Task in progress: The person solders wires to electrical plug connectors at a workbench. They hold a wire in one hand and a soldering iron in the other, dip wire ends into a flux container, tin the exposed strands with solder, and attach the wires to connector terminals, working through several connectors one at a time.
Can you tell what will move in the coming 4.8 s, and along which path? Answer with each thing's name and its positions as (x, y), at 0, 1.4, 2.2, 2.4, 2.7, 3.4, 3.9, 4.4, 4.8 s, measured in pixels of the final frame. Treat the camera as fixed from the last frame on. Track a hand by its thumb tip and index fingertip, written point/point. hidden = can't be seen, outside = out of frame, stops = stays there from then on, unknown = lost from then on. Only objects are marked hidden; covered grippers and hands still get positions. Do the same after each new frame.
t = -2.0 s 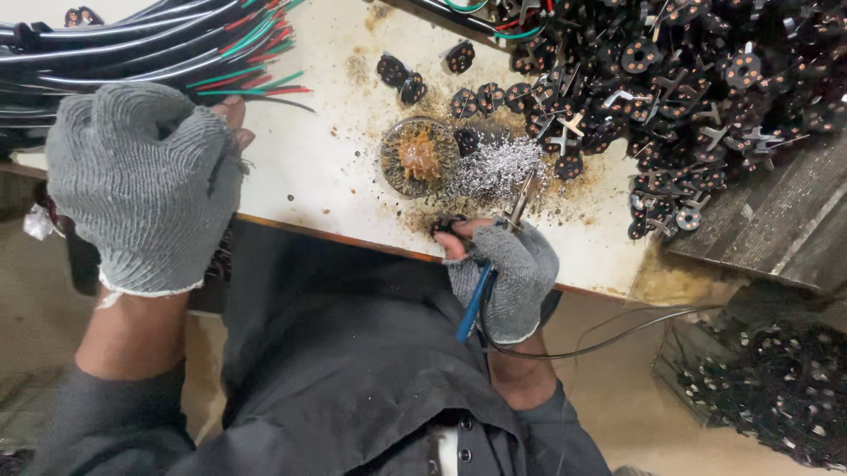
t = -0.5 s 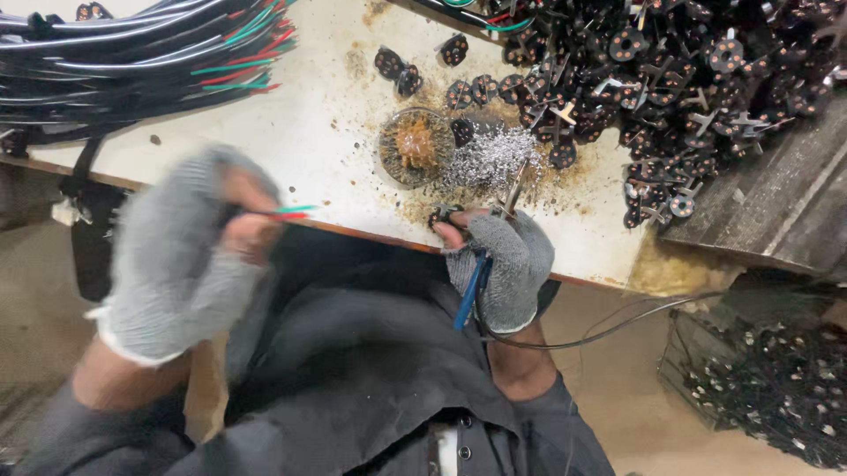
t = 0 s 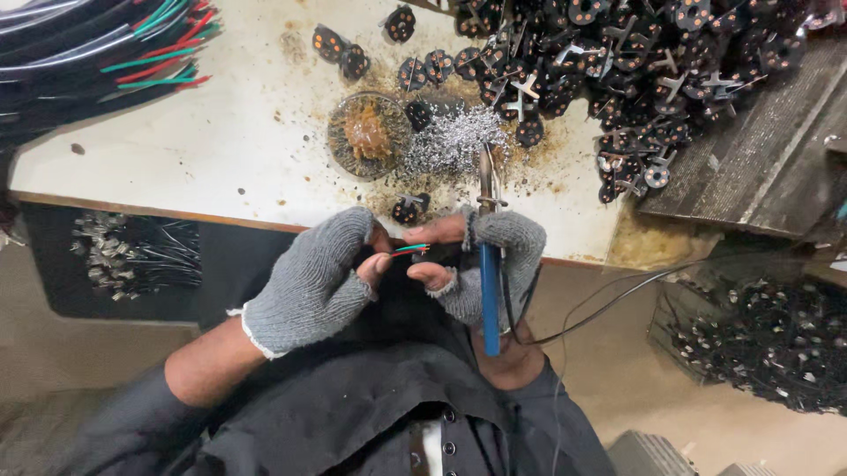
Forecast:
blue-handled soldering iron: (488, 251) (500, 243) (496, 240) (497, 243) (496, 251) (471, 219) (461, 221) (444, 241) (465, 265)
black cable with red and green wires: (393, 251) (403, 239) (397, 237) (396, 238) (383, 241) (286, 117) (296, 110) (317, 209) (372, 217)
round black plug connector: (410, 208) (410, 208) (410, 208) (410, 208) (410, 208) (410, 208) (409, 198) (394, 205) (390, 203)
left hand: (385, 261)/(377, 253) (403, 260)/(387, 248) (391, 254)/(382, 246) (392, 260)/(380, 245) (393, 252)/(382, 194) (306, 129)/(280, 132) (314, 123)/(298, 119) (329, 217)/(316, 204) (371, 234)/(346, 217)
right hand: (411, 267)/(478, 226) (425, 250)/(494, 224) (423, 247)/(470, 223) (421, 243)/(462, 227) (427, 247)/(443, 235) (404, 198)/(437, 199) (394, 205)/(426, 203) (384, 221)/(404, 215) (424, 293)/(440, 242)

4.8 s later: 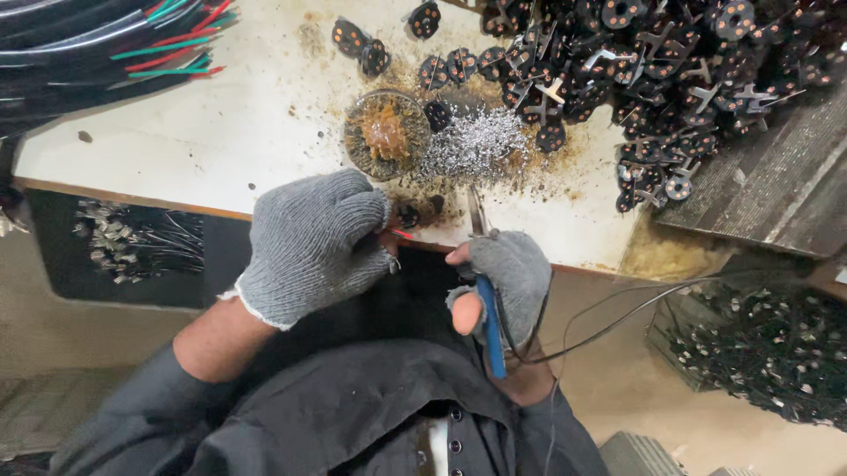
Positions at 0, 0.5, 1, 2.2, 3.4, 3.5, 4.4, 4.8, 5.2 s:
blue-handled soldering iron: (484, 282) (467, 298) (466, 297) (452, 287) (455, 295) (456, 295) (473, 239) (475, 250) (476, 245)
right hand: (445, 311)/(459, 256) (430, 308)/(444, 259) (432, 300)/(444, 258) (427, 284)/(433, 263) (424, 294)/(428, 274) (431, 286)/(434, 272) (419, 230)/(433, 211) (419, 229)/(438, 207) (426, 231)/(474, 221)

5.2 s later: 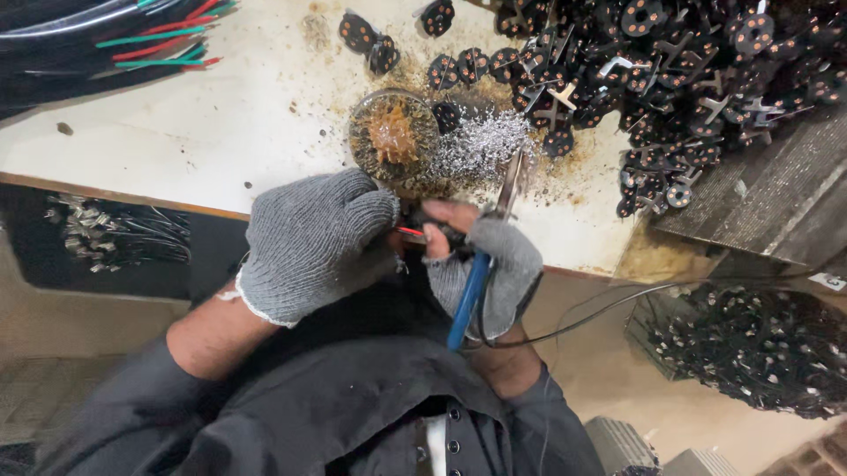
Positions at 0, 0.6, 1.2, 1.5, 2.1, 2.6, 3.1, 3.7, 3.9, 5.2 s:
blue-handled soldering iron: (484, 254) (505, 258) (501, 277) (506, 266) (493, 278) (544, 254) (530, 249) (529, 263) (506, 287) (462, 254)
black cable with red and green wires: (401, 230) (400, 227) (406, 269) (408, 258) (401, 261) (300, 141) (320, 122) (313, 139) (333, 292) (396, 233)
round black plug connector: (413, 214) (412, 214) (423, 220) (429, 223) (421, 209) (284, 37) (328, 40) (322, 55) (373, 234) (401, 222)
left hand: (394, 252)/(379, 225) (391, 249)/(379, 223) (395, 276)/(394, 264) (401, 266)/(395, 257) (393, 280)/(391, 262) (338, 152)/(304, 155) (368, 137)/(332, 128) (349, 149)/(318, 153) (347, 311)/(330, 289) (389, 252)/(374, 231)
right hand: (433, 237)/(484, 230) (433, 247)/(507, 234) (425, 264)/(433, 258) (437, 276)/(446, 252) (421, 264)/(426, 257) (474, 224)/(546, 220) (461, 235)/(528, 228) (463, 238)/(532, 240) (428, 271)/(498, 263) (409, 245)/(421, 227)

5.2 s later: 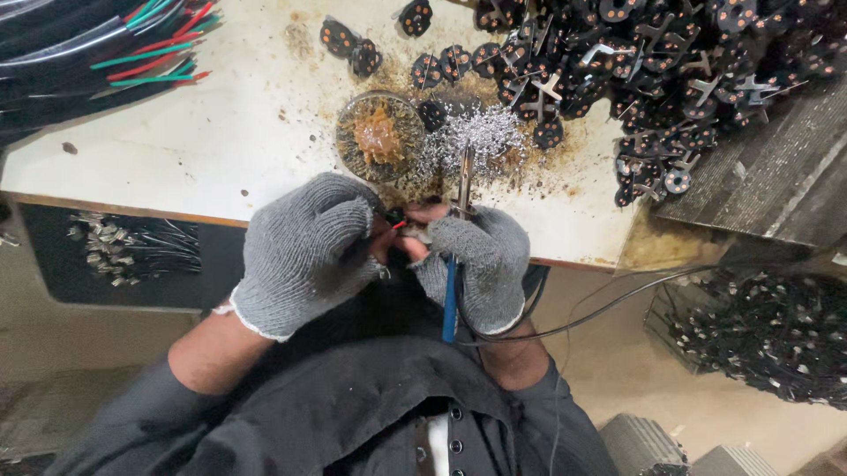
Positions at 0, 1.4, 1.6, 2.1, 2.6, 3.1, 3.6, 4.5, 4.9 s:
blue-handled soldering iron: (457, 247) (451, 300) (448, 298) (460, 302) (454, 302) (452, 299) (519, 166) (472, 258) (453, 263)
round black plug connector: (431, 115) (431, 115) (431, 115) (431, 115) (431, 115) (431, 115) (431, 115) (432, 215) (437, 211)
right hand: (404, 240)/(415, 221) (421, 293)/(422, 271) (425, 288)/(423, 271) (431, 294)/(432, 271) (419, 299)/(423, 281) (427, 294)/(438, 271) (460, 153)/(510, 125) (432, 225)/(437, 219) (430, 244)/(419, 239)

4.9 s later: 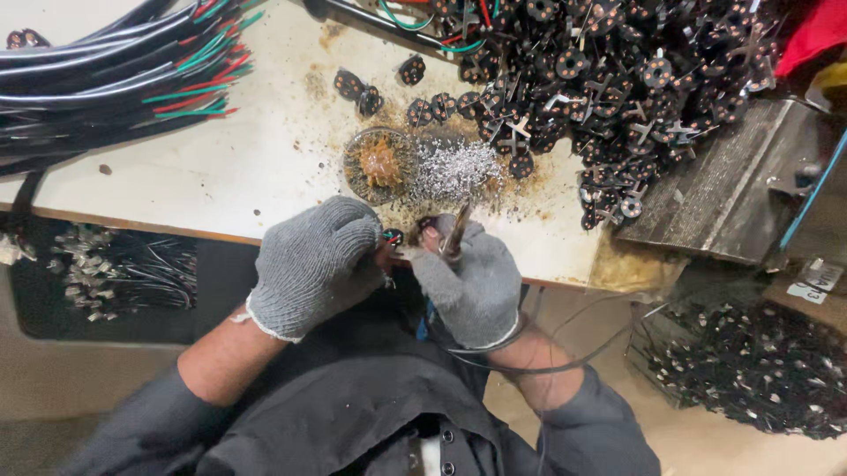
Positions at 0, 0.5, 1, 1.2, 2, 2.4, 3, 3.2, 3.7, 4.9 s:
blue-handled soldering iron: (443, 271) (463, 270) (442, 281) (441, 280) (458, 259) (461, 262) (460, 270) (495, 290) (471, 288) (474, 302)
black cable with red and green wires: (381, 243) (385, 242) (384, 245) (353, 250) hidden hidden hidden hidden hidden hidden
round black plug connector: (427, 229) (432, 225) (432, 221) (432, 221) (429, 211) (420, 227) stops
black cable with red and green wires: hidden hidden hidden hidden hidden (143, 125) (285, 259) (401, 276) (390, 291) (375, 295)
left hand: (385, 251)/(369, 246) (387, 250)/(369, 245) (381, 251)/(368, 246) (328, 291)/(326, 247) (387, 290)/(380, 277) (106, 192)/(76, 171) (214, 259)/(210, 241) (346, 286)/(343, 280) (378, 348)/(387, 274) (384, 297)/(372, 287)
right hand: (423, 256)/(414, 249) (427, 232)/(440, 240) (412, 254)/(405, 242) (419, 260)/(402, 239) (444, 243)/(453, 210) (422, 237)/(433, 225) (434, 243)/(433, 226) (430, 283)/(456, 254) (411, 295)/(445, 260) (408, 284)/(416, 284)

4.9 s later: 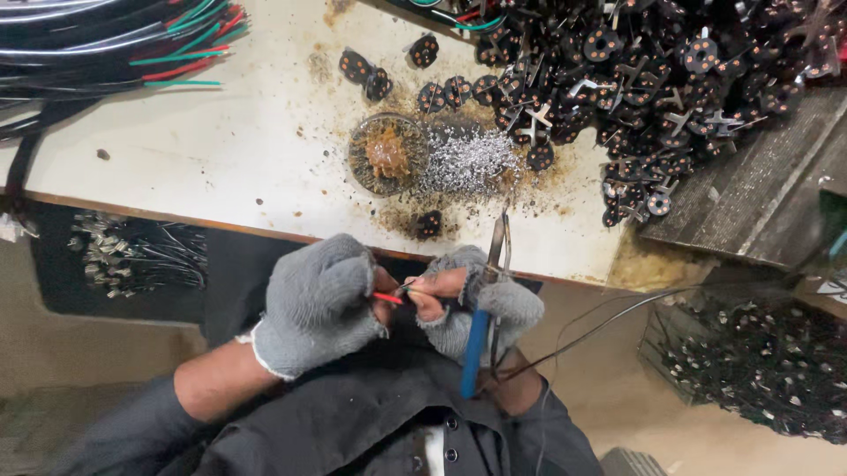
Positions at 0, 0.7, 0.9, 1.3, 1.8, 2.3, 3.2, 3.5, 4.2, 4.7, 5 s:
blue-handled soldering iron: (484, 304) (473, 258) (461, 264) (482, 291) (473, 311) (470, 309) (460, 309) (468, 310) (457, 311) (500, 272) (481, 250)
black cable with red and green wires: (381, 294) (319, 163) (354, 252) (393, 246) (398, 245) stops
left hand: (390, 296)/(378, 285) (356, 168)/(323, 163) (368, 262)/(362, 247) (386, 264)/(382, 242) (394, 256)/(382, 243) (396, 251)/(382, 239) (398, 246)/(382, 235) (399, 248)/(382, 238) (398, 249)/(379, 237) (400, 251)/(382, 237) (395, 258)/(381, 238)
right hand: (416, 284)/(424, 283) (428, 239)/(450, 243) (404, 249)/(432, 245) (444, 309)/(465, 256) (439, 300)/(446, 268) (443, 296)/(444, 277) (433, 300)/(437, 285) (445, 298)/(449, 281) (430, 306)/(436, 288) (480, 278)/(488, 246) (429, 246)/(465, 229)

